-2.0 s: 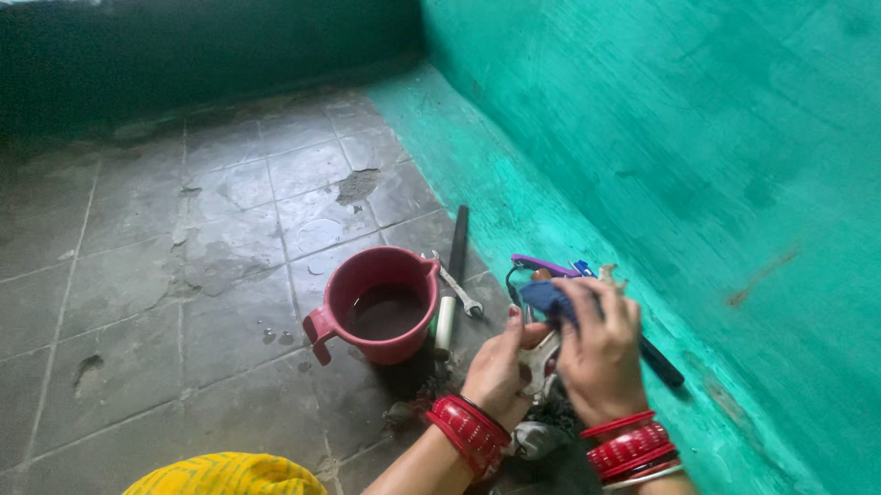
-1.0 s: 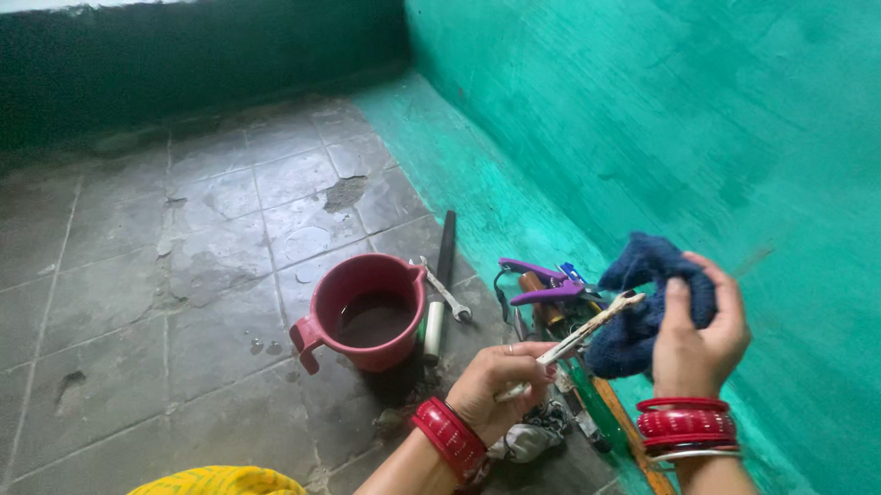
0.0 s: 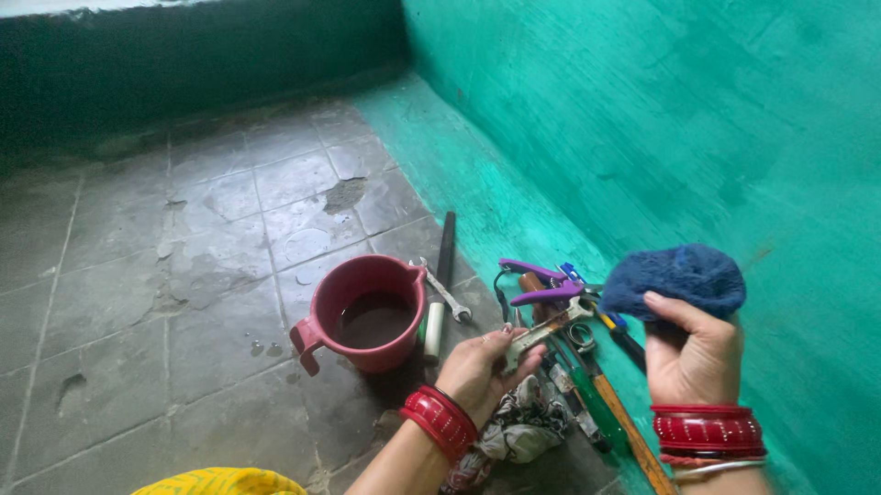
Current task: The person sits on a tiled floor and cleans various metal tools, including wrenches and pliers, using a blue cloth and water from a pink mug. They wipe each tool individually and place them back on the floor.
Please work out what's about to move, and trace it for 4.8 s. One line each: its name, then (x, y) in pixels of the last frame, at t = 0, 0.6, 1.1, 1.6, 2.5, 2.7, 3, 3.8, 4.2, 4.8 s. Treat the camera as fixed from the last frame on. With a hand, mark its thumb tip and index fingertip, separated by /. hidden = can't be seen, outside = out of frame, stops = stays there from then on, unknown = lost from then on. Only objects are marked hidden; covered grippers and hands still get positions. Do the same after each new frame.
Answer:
large rusty open-end wrench: (545, 329) (531, 295) (544, 278) (571, 330) (567, 292) (560, 313) (488, 287) (483, 282) (473, 274) (551, 346)
blue cloth: (672, 286) (506, 335) (528, 336) (604, 305) (547, 333) (610, 330) (587, 341) (567, 360) (548, 363) (610, 319)
left hand: (505, 331)/(526, 334) (485, 309)/(506, 304) (491, 312)/(513, 297) (539, 347)/(559, 327) (514, 311)/(538, 316) (539, 356)/(545, 320) (511, 327)/(501, 289) (513, 314)/(502, 282) (491, 308)/(485, 275) (552, 359)/(541, 342)
right hand: (659, 300)/(683, 263) (500, 365)/(502, 320) (522, 359)/(513, 299) (604, 321)/(606, 289) (545, 354)/(546, 319) (604, 309)/(615, 278) (592, 317)/(576, 295) (565, 332)/(551, 292) (546, 337)/(544, 315) (614, 294)/(621, 273)

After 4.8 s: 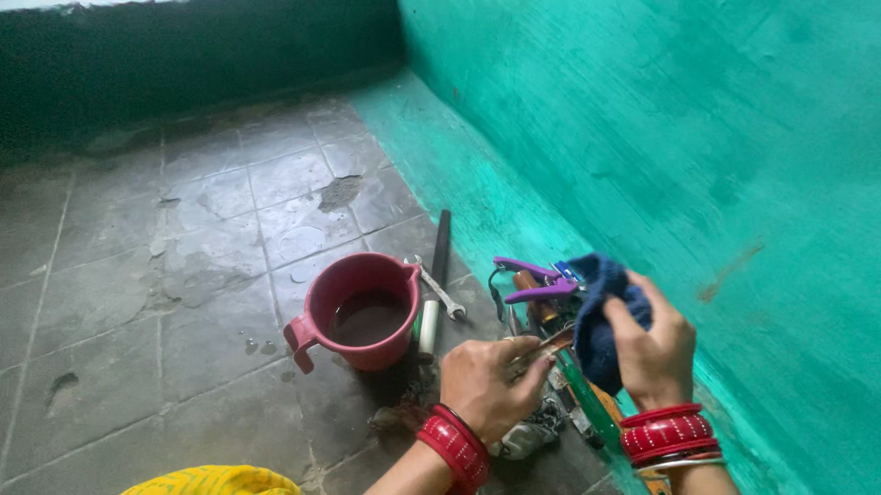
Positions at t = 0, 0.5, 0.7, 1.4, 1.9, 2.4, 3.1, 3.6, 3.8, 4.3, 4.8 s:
large rusty open-end wrench: (546, 345) (540, 338) (540, 334) (532, 327) (518, 308) (315, 248) (327, 268) (307, 284) (310, 285) (310, 282) (312, 277)
blue cloth: (606, 319) (587, 329) (588, 329) (585, 319) (590, 318) (451, 302) (394, 305) (365, 307) (366, 302) (358, 303) (357, 278)
left hand: (547, 358)/(537, 341) (529, 354)/(525, 346) (529, 352)/(523, 335) (520, 340)/(516, 331) (507, 325)/(503, 312) (305, 272)/(296, 256) (325, 276)/(323, 264) (310, 292)/(303, 281) stops
right hand: (609, 294)/(616, 273) (609, 288)/(599, 288) (607, 297)/(591, 295) (604, 290)/(595, 288) (612, 283)/(603, 277) (439, 267)/(441, 266) (397, 344)/(404, 331) (368, 291)/(358, 280) (367, 283)/(363, 277) (351, 285)/(354, 275) (334, 294)/(352, 272)

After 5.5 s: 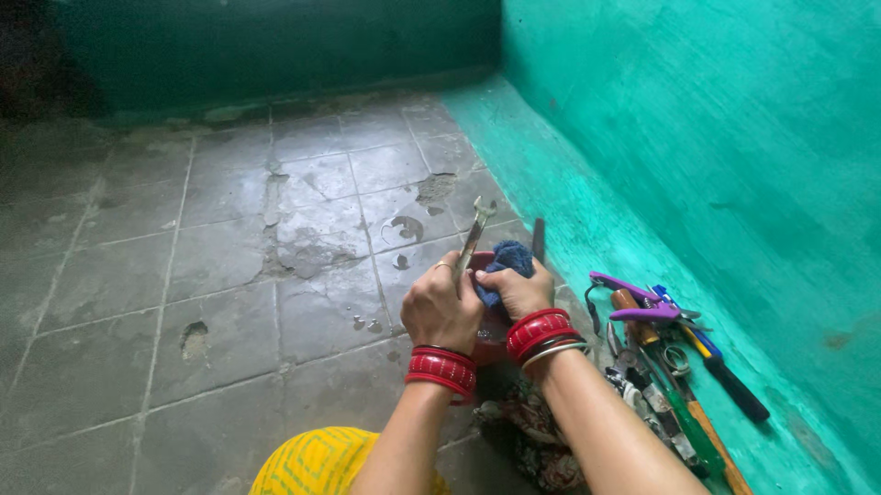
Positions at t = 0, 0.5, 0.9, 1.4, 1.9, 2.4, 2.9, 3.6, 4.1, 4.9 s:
large rusty open-end wrench: (465, 254) (468, 260) (466, 248) (609, 288) (626, 317) (655, 310) (643, 331) (633, 312) (728, 345) (744, 418)
blue cloth: (507, 267) (496, 264) (502, 259) (694, 336) (727, 340) (665, 361) (746, 351) (769, 357) (710, 377) (772, 387)
left hand: (465, 273)/(457, 255) (466, 275)/(460, 256) (462, 267)/(454, 244) (605, 329)/(603, 289) (623, 362)/(623, 316) (635, 367)/(638, 329) (646, 358)/(630, 319) (633, 346)/(622, 318) (652, 381)/(673, 360) (704, 437)/(726, 414)
right hand: (482, 271)/(494, 258) (482, 276)/(491, 264) (473, 265)/(500, 249) (721, 330)/(689, 308) (779, 337)/(761, 333) (674, 375)/(687, 328) (878, 351)/(799, 325) (815, 345)/(784, 316) (680, 354)/(674, 333) (822, 361)/(798, 359)

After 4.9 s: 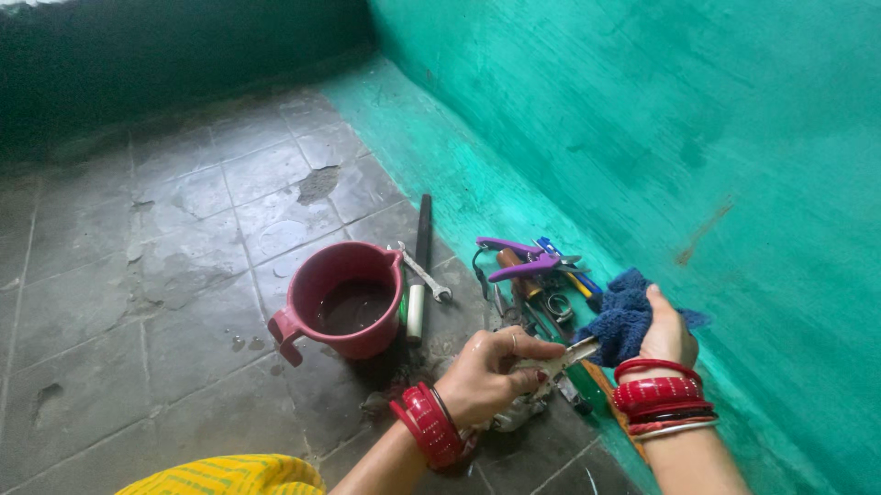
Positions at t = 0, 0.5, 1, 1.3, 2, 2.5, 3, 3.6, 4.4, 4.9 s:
large rusty open-end wrench: (575, 353) (543, 301) (570, 355) (571, 338) (552, 326) (489, 299) (455, 280) (511, 298) (516, 321) (524, 322)
blue cloth: (622, 318) (534, 309) (612, 321) (617, 300) (605, 307) (580, 322) (524, 338) (591, 288) (565, 303) (576, 308)
left hand: (543, 380)/(562, 354) (514, 338)/(516, 320) (545, 380)/(551, 359) (536, 365)/(542, 347) (517, 345)/(520, 332) (435, 288)/(432, 271) (480, 300)/(476, 271) (492, 331)/(505, 297) (501, 346)/(520, 315) (483, 346)/(513, 317)
right hand: (655, 284)/(640, 287) (536, 287)/(526, 273) (656, 283)/(633, 294) (648, 269)/(625, 270) (631, 282)/(627, 286) (559, 293)/(564, 305) (522, 293)/(512, 287) (641, 268)/(600, 254) (576, 279)/(573, 260) (578, 306)/(575, 291)

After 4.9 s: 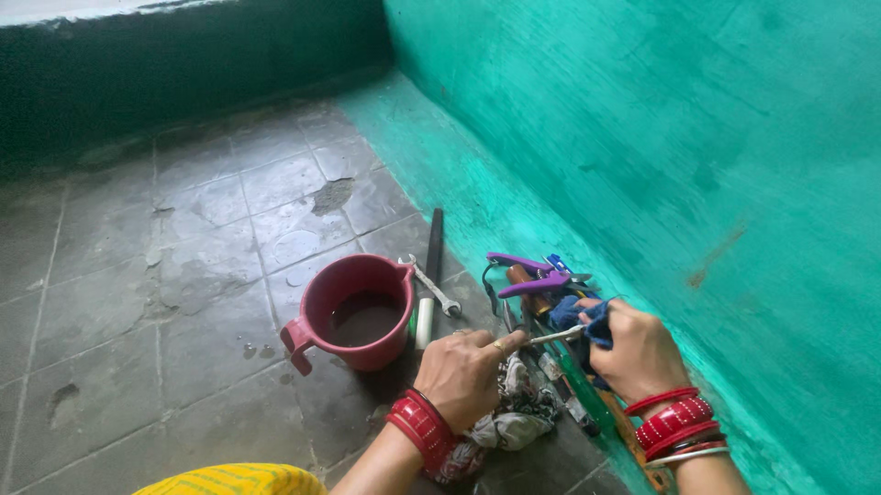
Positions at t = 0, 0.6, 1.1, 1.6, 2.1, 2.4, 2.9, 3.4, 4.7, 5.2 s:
large rusty open-end wrench: (534, 341) (516, 336) (523, 325) (530, 315) (516, 286) (525, 281) (589, 326) (568, 297) (504, 308) (479, 302)
blue cloth: (586, 327) (629, 310) (535, 323) (659, 324) (514, 359) (515, 339) (585, 328) (552, 337) (523, 362) (519, 364)
left hand: (493, 364)/(523, 335) (518, 358)/(508, 346) (524, 364)/(538, 355) (512, 339)/(528, 325) (505, 336)/(515, 317) (512, 339)/(521, 315) (564, 387)/(576, 358) (531, 371)/(526, 330) (477, 293)/(488, 285) (454, 288)/(457, 268)
right hand: (588, 326)/(585, 310) (677, 290)/(645, 277) (541, 326)/(544, 277) (739, 299)/(717, 289) (519, 312)/(525, 283) (521, 315)/(519, 285) (633, 291)/(603, 286) (582, 298)/(552, 285) (506, 328)/(503, 310) (496, 342)/(507, 311)

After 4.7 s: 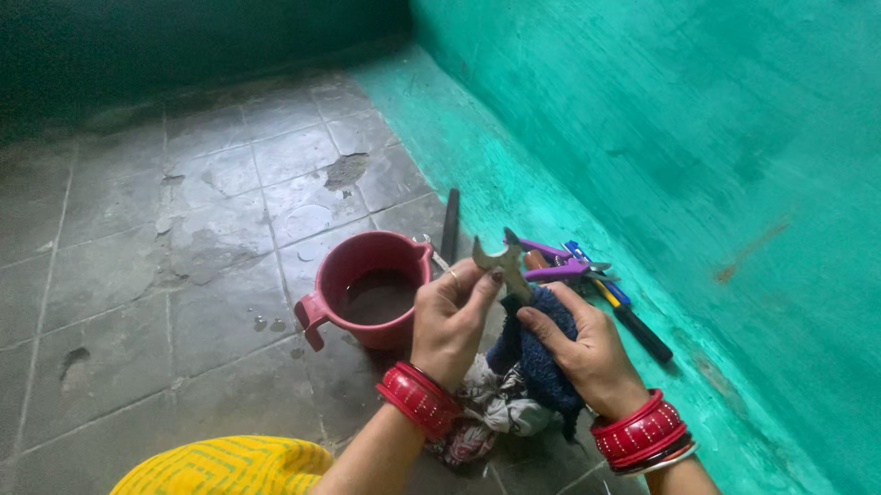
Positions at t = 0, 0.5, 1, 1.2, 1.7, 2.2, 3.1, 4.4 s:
large rusty open-end wrench: (522, 292) (496, 284) (507, 291) (500, 283) (510, 289) (508, 277) (540, 310) (501, 324)
blue cloth: (540, 348) (534, 350) (540, 375) (550, 358) (561, 355) (585, 325) (571, 343) (541, 306)
left hand: (494, 274)/(505, 267) (471, 268)/(474, 247) (502, 285)/(498, 241) (488, 276)/(480, 254) (502, 281)/(499, 264) (494, 280)/(490, 255) (526, 329)/(553, 306) (509, 328)/(516, 306)
right hand: (524, 313)/(520, 293) (512, 326)/(524, 294) (521, 350)/(521, 286) (537, 321)/(537, 291) (557, 298)/(563, 274) (625, 276)/(607, 274) (562, 311)/(562, 298) (553, 347)/(542, 294)

